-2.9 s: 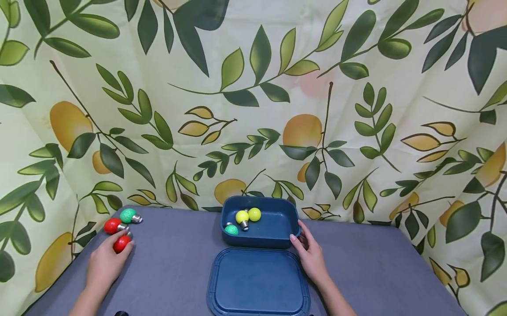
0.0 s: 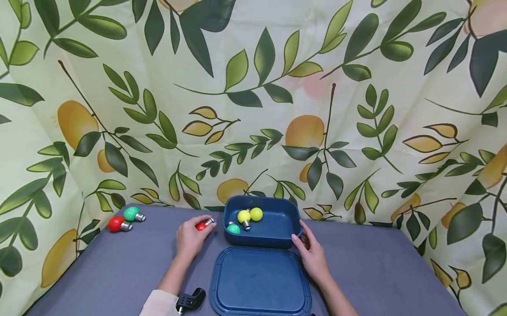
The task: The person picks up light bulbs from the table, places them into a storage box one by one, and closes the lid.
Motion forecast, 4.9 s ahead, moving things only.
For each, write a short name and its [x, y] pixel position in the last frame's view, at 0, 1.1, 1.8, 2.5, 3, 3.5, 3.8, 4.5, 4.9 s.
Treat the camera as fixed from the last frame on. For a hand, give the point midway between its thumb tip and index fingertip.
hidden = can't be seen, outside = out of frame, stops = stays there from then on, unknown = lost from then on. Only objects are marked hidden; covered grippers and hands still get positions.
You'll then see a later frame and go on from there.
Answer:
red light bulb: [204, 225] [229, 219] [244, 224] [248, 227] stops
left hand: [214, 224] [228, 212] [243, 223] [249, 226] [250, 227] [250, 226] [249, 225] [222, 209] [191, 205]

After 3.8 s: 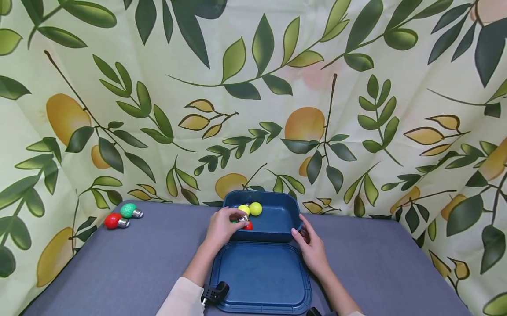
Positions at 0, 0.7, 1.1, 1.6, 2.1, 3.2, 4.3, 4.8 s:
red light bulb: [115, 221] [115, 221] [115, 221] [115, 221] [115, 221] [123, 221] [157, 226] [161, 226]
left hand: [248, 221] [221, 204] [189, 201] [155, 210] [142, 214] [130, 223] [164, 227] [168, 222]

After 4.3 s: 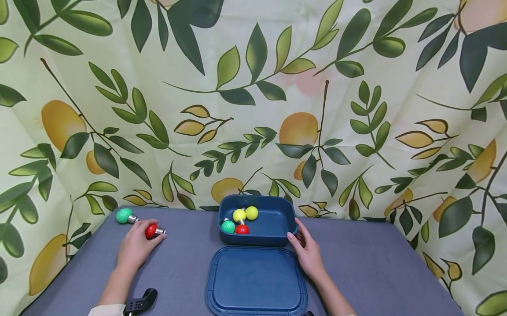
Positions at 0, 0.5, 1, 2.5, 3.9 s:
red light bulb: [153, 231] [156, 231] [159, 231] [159, 231] [212, 211]
left hand: [160, 231] [164, 227] [158, 222] [160, 222] [214, 204]

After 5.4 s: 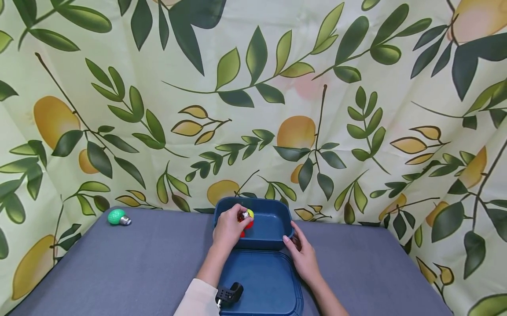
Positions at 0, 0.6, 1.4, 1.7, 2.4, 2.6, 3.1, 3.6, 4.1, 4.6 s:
green light bulb: [118, 217] [118, 217] [118, 217] [118, 217] [118, 217] [118, 217] [118, 217] [120, 218] [122, 226] [136, 232]
left hand: [252, 217] [252, 219] [251, 218] [254, 206] [195, 213] [173, 212] [121, 205] [124, 214] [131, 226] [146, 232]

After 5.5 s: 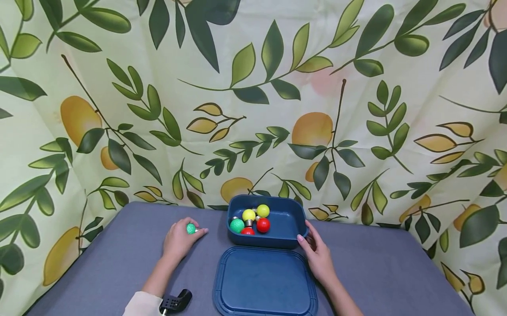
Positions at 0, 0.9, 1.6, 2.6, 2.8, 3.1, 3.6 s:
green light bulb: [192, 228] [196, 232] [201, 231] [216, 235] [219, 230] [225, 222] [247, 220]
left hand: [202, 232] [206, 233] [213, 229] [224, 231] [226, 227] [232, 220] [251, 217]

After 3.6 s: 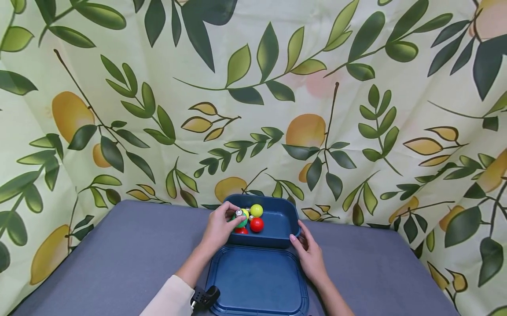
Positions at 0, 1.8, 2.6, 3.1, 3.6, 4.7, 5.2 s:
blue storage box lid: [257, 281] [257, 281] [257, 281] [257, 281] [257, 281] [262, 272] [263, 266]
left hand: [245, 216] [252, 214] [242, 212] [215, 237] [217, 264] [223, 266] [219, 253]
right hand: [297, 229] [297, 229] [299, 229] [305, 243] [299, 278] [304, 274] [313, 261]

